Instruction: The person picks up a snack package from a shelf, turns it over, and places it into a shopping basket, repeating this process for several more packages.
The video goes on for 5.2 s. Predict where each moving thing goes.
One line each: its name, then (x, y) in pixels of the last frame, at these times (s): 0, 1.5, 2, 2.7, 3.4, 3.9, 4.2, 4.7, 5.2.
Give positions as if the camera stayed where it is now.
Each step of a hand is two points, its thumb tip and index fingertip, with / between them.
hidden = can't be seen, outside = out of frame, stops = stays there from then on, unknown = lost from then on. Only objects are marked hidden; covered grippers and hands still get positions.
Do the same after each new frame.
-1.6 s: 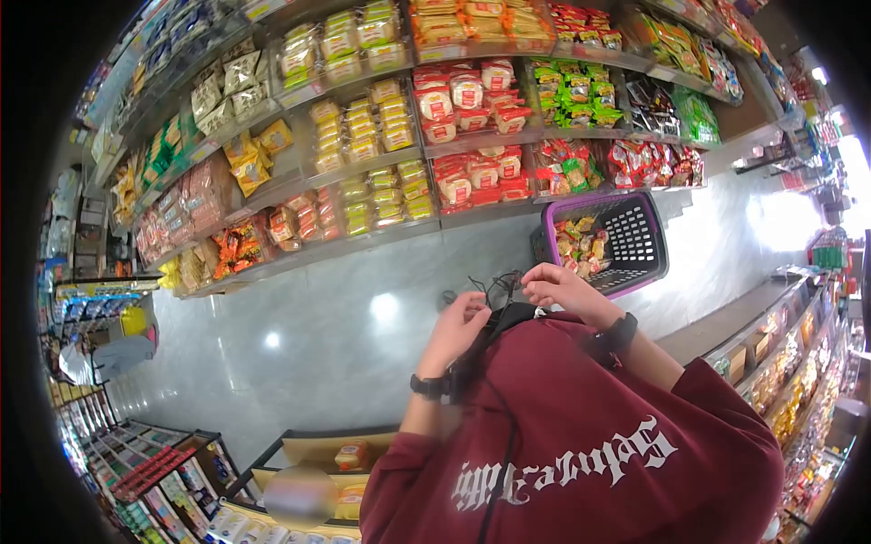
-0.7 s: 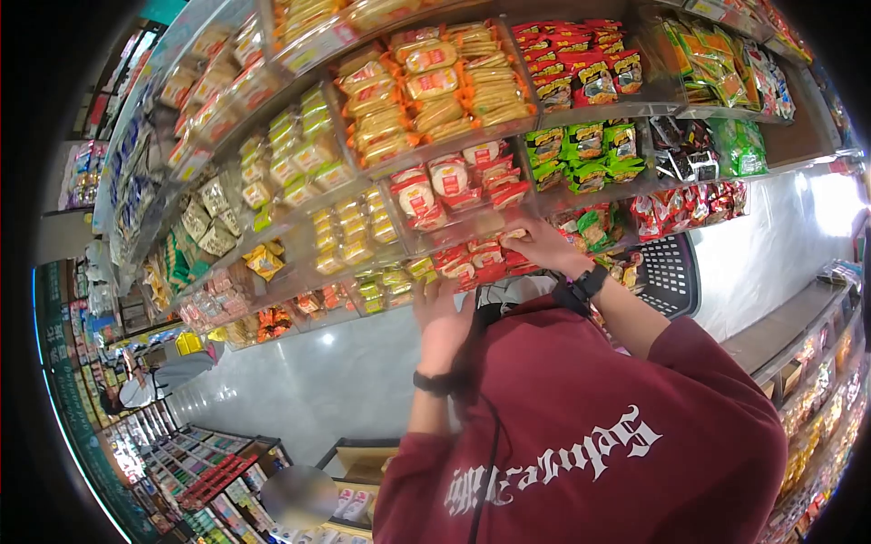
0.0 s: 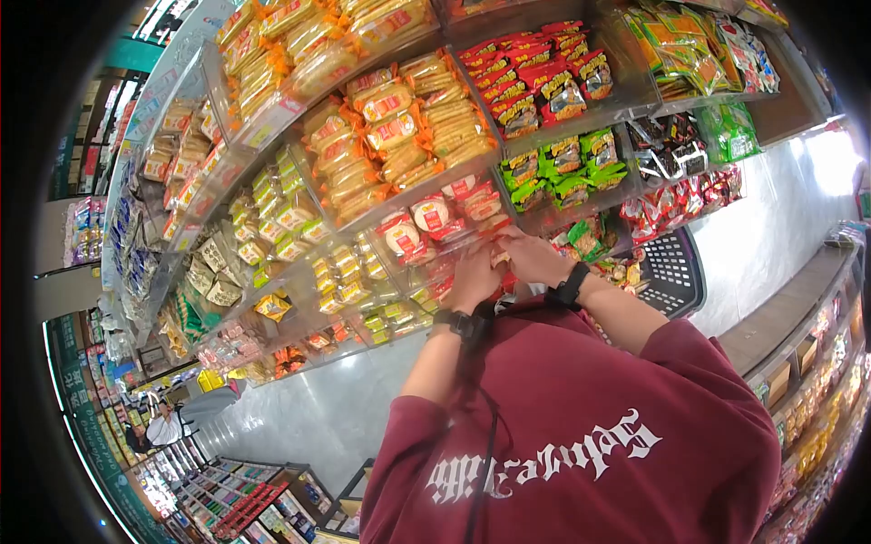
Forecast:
red-and-clear rice cracker packet: (501, 258) (510, 466) (589, 440) (668, 395) (652, 391) hidden hidden hidden hidden
left hand: (502, 263)/(497, 240) (488, 456)/(494, 452) (572, 448)/(572, 440) (660, 406)/(655, 386) (620, 426)/(618, 410) (472, 443)/(477, 431) (438, 443)/(441, 433) (408, 410)/(408, 403) (437, 256)/(413, 237)
right hand: (513, 262)/(501, 248) (516, 478)/(522, 468) (608, 434)/(615, 422) (679, 400)/(678, 380) (655, 403)/(653, 396) (532, 436)/(531, 428) (490, 437)/(489, 428) (458, 361)/(457, 356) (447, 233)/(452, 206)

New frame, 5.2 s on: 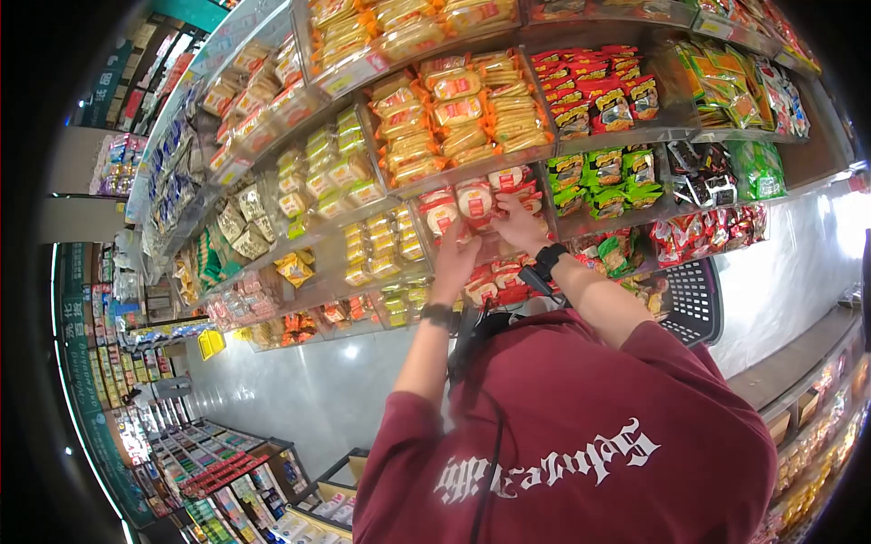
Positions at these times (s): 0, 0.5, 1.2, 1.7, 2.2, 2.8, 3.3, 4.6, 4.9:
red-and-clear rice cracker packet: (475, 201) (470, 200) (419, 368) (473, 438) (569, 459) (632, 469) (574, 468) (633, 412) (690, 401)
left hand: (477, 238)/(456, 218) (484, 213)/(458, 197) (403, 379)/(403, 366) (445, 439)/(447, 425) (558, 448)/(558, 443) (638, 459)/(634, 452) (566, 460)/(568, 452) (592, 427)/(590, 420) (683, 413)/(671, 400)
right hand: (490, 220)/(497, 196) (482, 218)/(479, 196) (432, 394)/(426, 377) (483, 448)/(484, 431) (588, 465)/(588, 449) (651, 466)/(649, 454) (597, 468)/(597, 455) (641, 429)/(650, 418) (698, 420)/(701, 423)

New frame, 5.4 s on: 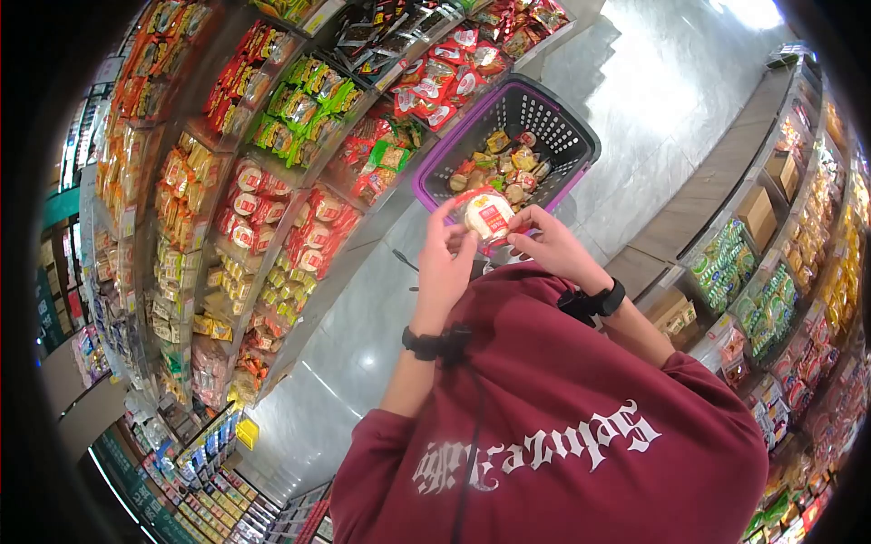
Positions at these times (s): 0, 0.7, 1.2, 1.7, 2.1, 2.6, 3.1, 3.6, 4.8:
red-and-clear rice cracker packet: (486, 218) (438, 239) hidden hidden hidden hidden hidden hidden hidden
red-and-clear rice cracker packet: (242, 235) (242, 235) (242, 235) (242, 235) (242, 235) (242, 235) (232, 236) (251, 312) (444, 365)
left hand: (473, 234)/(456, 206) (427, 297)/(428, 280) (346, 364)/(345, 351) (338, 367)/(337, 357) (295, 334)/(296, 328) (244, 266)/(237, 261) (231, 250)/(234, 246) (241, 324)/(244, 314) (436, 388)/(435, 365)
right hand: (512, 239)/(513, 227) (455, 267)/(449, 251) (372, 365)/(370, 353) (332, 363)/(332, 352) (262, 276)/(265, 269) (241, 246)/(243, 235) (236, 252)/(230, 247) (253, 308)/(252, 303) (459, 393)/(456, 370)

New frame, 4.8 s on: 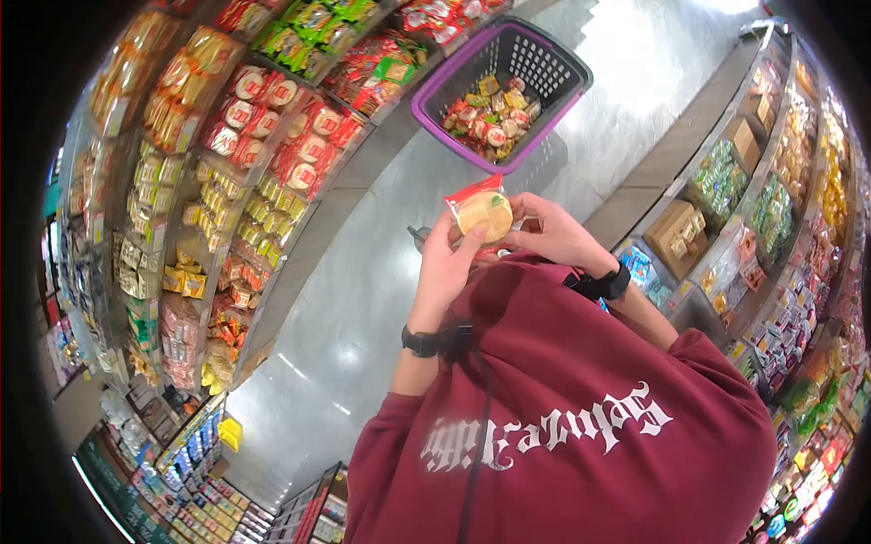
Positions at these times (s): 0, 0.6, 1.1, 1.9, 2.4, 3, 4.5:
red-and-clear rice cracker packet: (483, 214) (475, 199) (381, 274) (339, 269) (410, 141) (519, 44) hidden
left hand: (482, 227)/(474, 209) (477, 229)/(445, 194) (372, 298)/(359, 260) (319, 268)/(318, 253) (367, 155)/(393, 158) (503, 65)/(499, 55) (287, 280)/(291, 273)
right hand: (508, 241)/(500, 215) (507, 219)/(494, 191) (366, 248)/(364, 239) (347, 258)/(338, 239) (439, 124)/(440, 123) (568, 45)/(553, 51) (302, 229)/(304, 225)

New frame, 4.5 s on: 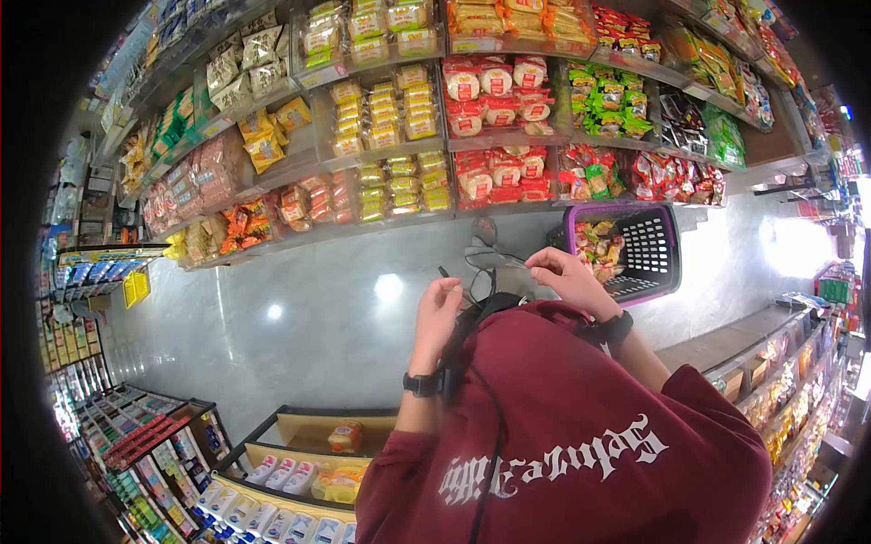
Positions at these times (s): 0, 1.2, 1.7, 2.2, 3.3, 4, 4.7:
red-and-clear rice cracker packet: (465, 120) (470, 120) (496, 151) (518, 294) (649, 330) (626, 336) (566, 396)
left hand: (460, 288)/(461, 282) (477, 118)/(467, 110) (483, 144)/(477, 140) (487, 298)/(486, 299) (656, 324)/(649, 323) (635, 357)/(626, 342) (552, 412)/(549, 401)
right hand: (536, 273)/(530, 267) (486, 108)/(485, 107) (515, 134)/(511, 130) (524, 294)/(516, 270) (676, 327)/(672, 316) (657, 340)/(652, 335) (596, 391)/(589, 382)

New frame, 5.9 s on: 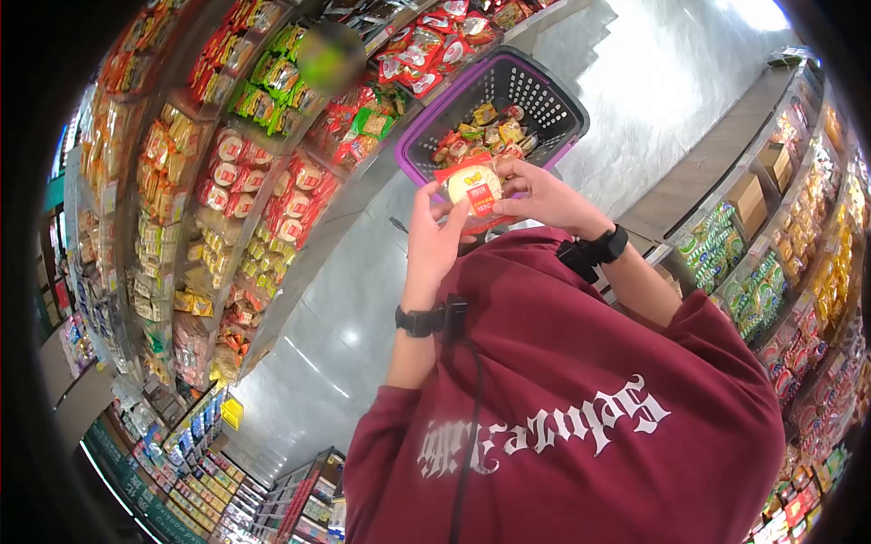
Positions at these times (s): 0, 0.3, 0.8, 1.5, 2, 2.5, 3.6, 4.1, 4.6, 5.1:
red-and-clear rice cracker packet: (474, 192) (494, 176) hidden hidden hidden hidden hidden hidden hidden hidden
red-and-clear rice cracker packet: (240, 205) (240, 205) (240, 205) (240, 205) (240, 205) (240, 205) (226, 293) (250, 330) (300, 336) (400, 314)
left hand: (464, 202)/(442, 183) (482, 194)/(455, 168) (445, 262)/(439, 237) (351, 385)/(349, 370) (297, 340)/(297, 328) (233, 259)/(229, 250) (212, 321)/(213, 311) (238, 353)/(239, 340) (270, 359)/(276, 342) (381, 352)/(390, 344)
right hand: (497, 204)/(491, 179) (518, 176)/(517, 162) (472, 215)/(466, 209) (325, 359)/(335, 363) (264, 305)/(283, 316) (220, 218)/(227, 213) (215, 302)/(207, 275) (246, 359)/(248, 347) (299, 371)/(298, 354) (418, 351)/(412, 334)

